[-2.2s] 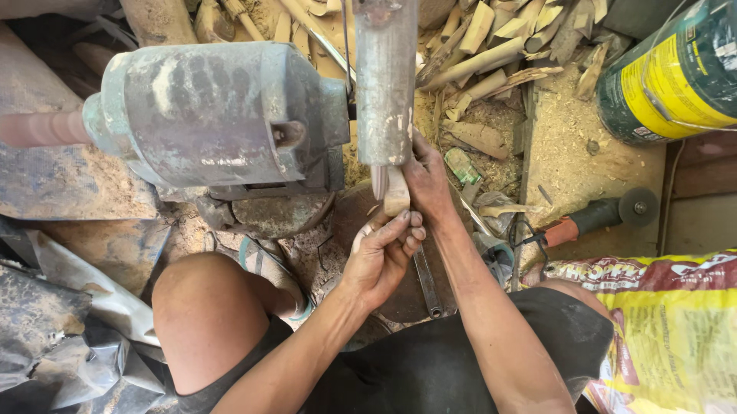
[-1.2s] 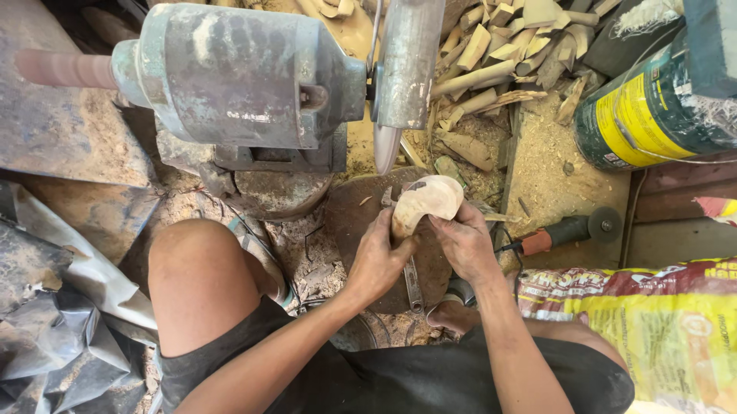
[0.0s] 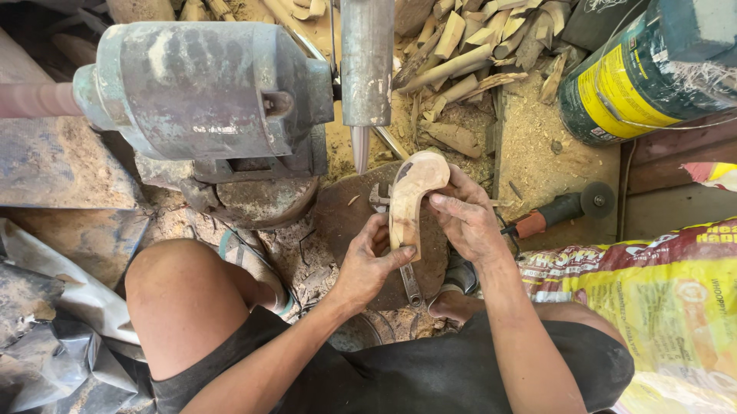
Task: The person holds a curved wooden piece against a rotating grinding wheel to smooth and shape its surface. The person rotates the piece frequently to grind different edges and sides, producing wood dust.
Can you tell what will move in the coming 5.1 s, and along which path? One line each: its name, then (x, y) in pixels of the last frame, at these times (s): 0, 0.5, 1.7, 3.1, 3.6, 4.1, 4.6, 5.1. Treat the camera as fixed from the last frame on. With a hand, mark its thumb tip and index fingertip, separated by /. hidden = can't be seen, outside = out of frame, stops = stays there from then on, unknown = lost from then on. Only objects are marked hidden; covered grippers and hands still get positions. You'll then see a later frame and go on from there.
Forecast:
curved wooden handle piece: (409, 198) (389, 223) (372, 238) (420, 227) (398, 197) (395, 182) (380, 177) (382, 175)
left hand: (414, 251)/(404, 221) (353, 233)/(340, 206) (342, 195)/(344, 187) (381, 224)/(384, 193) (403, 248)/(397, 208) (400, 225)/(385, 188) (405, 218)/(392, 190) (407, 221)/(394, 190)
right hand: (437, 198)/(427, 163) (424, 209)/(411, 205) (392, 222)/(375, 230) (450, 209)/(433, 214) (394, 232)/(393, 194) (404, 195)/(412, 143) (388, 184)/(385, 136) (383, 172)/(380, 135)

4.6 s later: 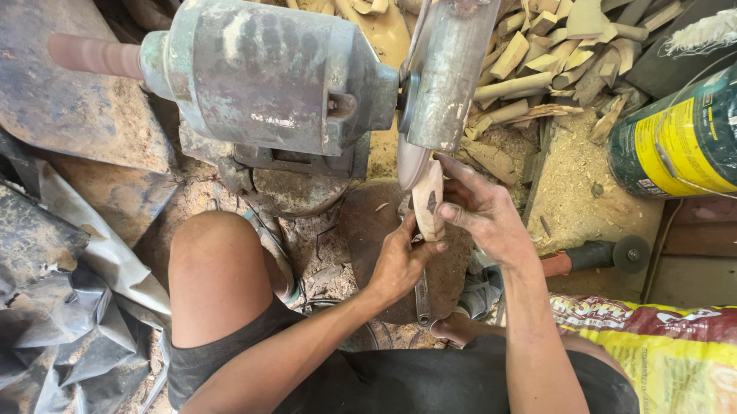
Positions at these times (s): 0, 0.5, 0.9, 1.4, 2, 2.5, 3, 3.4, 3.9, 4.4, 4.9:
curved wooden handle piece: (427, 199) (429, 198) (428, 204) (428, 204) (429, 201) (447, 204) (434, 204) (427, 199) (428, 201) (430, 201) (437, 200)
left hand: (443, 244)/(433, 213) (446, 249)/(435, 213) (444, 245)/(435, 216) (444, 253)/(435, 218) (440, 235)/(436, 215) (432, 255)/(420, 220) (428, 240)/(423, 221) (435, 242)/(425, 216) (444, 252)/(432, 218) (448, 253)/(439, 222) (425, 251)/(413, 216)
right hand: (439, 211)/(441, 160) (435, 198)/(436, 158) (436, 185)/(439, 154) (435, 198)/(437, 160) (437, 167)/(438, 151) (472, 200)/(466, 160) (449, 221)/(447, 170) (438, 210)/(435, 164) (436, 200)/(435, 158) (435, 179)/(438, 155) (463, 181)/(453, 157)

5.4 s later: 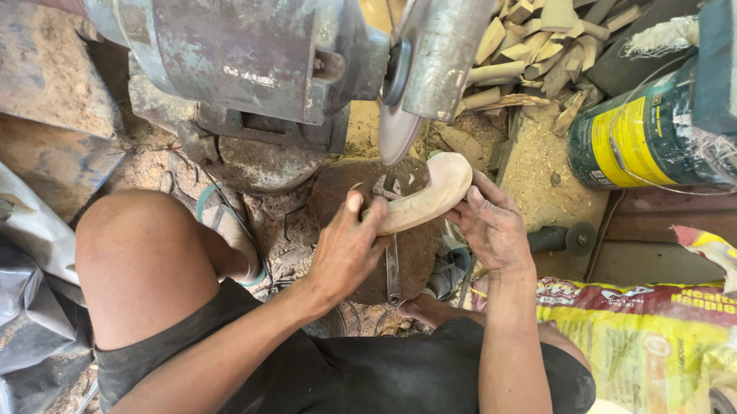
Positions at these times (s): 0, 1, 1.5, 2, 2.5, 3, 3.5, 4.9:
curved wooden handle piece: (428, 201) (420, 198) (414, 184) (415, 170) (421, 184) (417, 198) (416, 209) (438, 168)
left hand: (380, 241)/(381, 206) (400, 248)/(402, 225) (408, 243)/(411, 222) (413, 239)/(418, 227) (413, 242)/(416, 221) (410, 252)/(407, 214) (392, 212)/(420, 227) (469, 200)/(470, 199)
right hand: (475, 190)/(456, 166) (434, 213)/(443, 150) (419, 205)/(431, 160) (421, 201)/(409, 175) (432, 207)/(418, 186) (449, 199)/(447, 168) (449, 198)/(440, 168) (429, 151)/(417, 132)

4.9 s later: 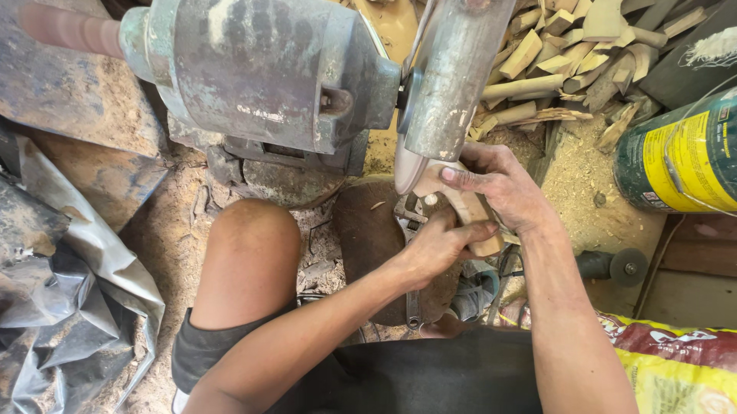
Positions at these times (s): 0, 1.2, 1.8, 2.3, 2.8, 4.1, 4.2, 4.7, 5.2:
curved wooden handle piece: (456, 193) (431, 210) (451, 208) (455, 206) (473, 197) (467, 200) (465, 200) (455, 204) (479, 199)
left hand: (489, 226)/(492, 223) (425, 245)/(421, 248) (465, 250)/(456, 234) (469, 249)/(460, 239) (506, 219)/(507, 217) (491, 232)/(492, 231) (485, 235)/(482, 237) (470, 243)/(461, 235) (512, 220)/(513, 219)
right hand: (443, 178)/(434, 157) (443, 177)/(437, 166) (446, 184)/(437, 164) (447, 184)/(437, 164) (453, 189)/(439, 159) (448, 176)/(440, 150) (449, 172)/(442, 147) (446, 174)/(442, 148) (449, 182)/(441, 165)

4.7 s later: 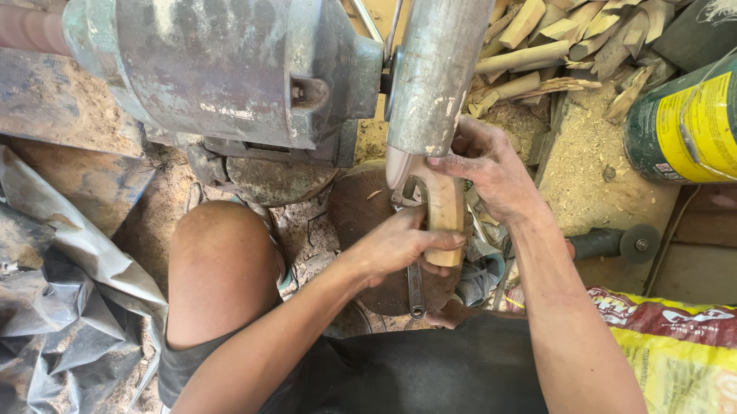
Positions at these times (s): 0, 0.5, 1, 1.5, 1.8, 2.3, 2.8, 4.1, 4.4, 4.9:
curved wooden handle piece: (443, 198) (470, 191) (454, 194) (418, 199) (420, 218) (385, 231) (348, 243) (421, 189) (421, 172) (416, 164)
left hand: (460, 239)/(454, 229) (506, 213)/(508, 210) (482, 237)/(477, 227) (391, 247)/(380, 209) (380, 246)/(374, 214) (339, 195)/(344, 174) (334, 196)/(336, 179) (428, 252)/(424, 222) (437, 218)/(447, 228) (436, 195)/(445, 207)
right hand: (431, 168)/(427, 137) (436, 176)/(427, 155) (430, 174)/(425, 147) (449, 191)/(448, 148) (456, 243)/(461, 194) (432, 273)/(423, 219) (386, 309)/(373, 257) (436, 194)/(426, 165) (441, 159)/(427, 146) (427, 137)/(416, 125)

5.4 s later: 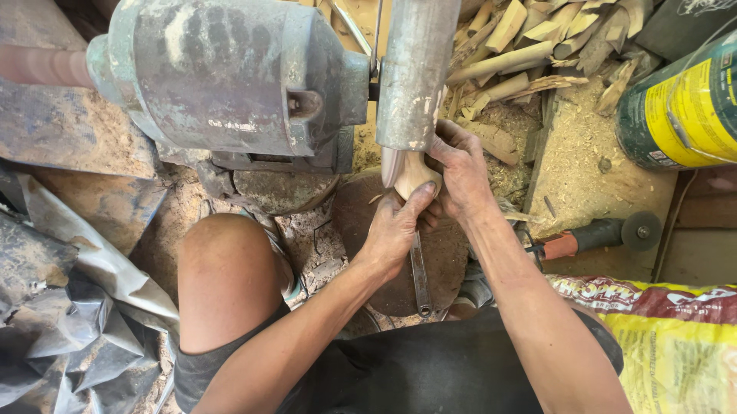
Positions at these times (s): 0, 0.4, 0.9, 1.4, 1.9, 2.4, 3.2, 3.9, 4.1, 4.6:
curved wooden handle piece: (415, 163) (414, 166) (408, 184) (410, 168) (411, 175) (406, 197) (406, 211) (410, 178) (411, 175) (412, 170)
left hand: (428, 187)/(435, 202) (431, 194)/(440, 207) (435, 217)/(445, 226) (434, 194)/(439, 210) (434, 203)/(440, 216) (438, 235)/(445, 249) (446, 252)/(455, 266) (436, 205)/(440, 216) (437, 199)/(439, 215) (435, 192)/(436, 204)
right hand: (425, 133)/(415, 125) (421, 140)/(412, 130) (414, 159)/(402, 153) (418, 144)/(409, 129) (415, 150)/(405, 140) (413, 185)/(401, 172) (409, 207)/(398, 193) (417, 148)/(409, 139) (419, 146)/(411, 135) (422, 139)/(414, 130)

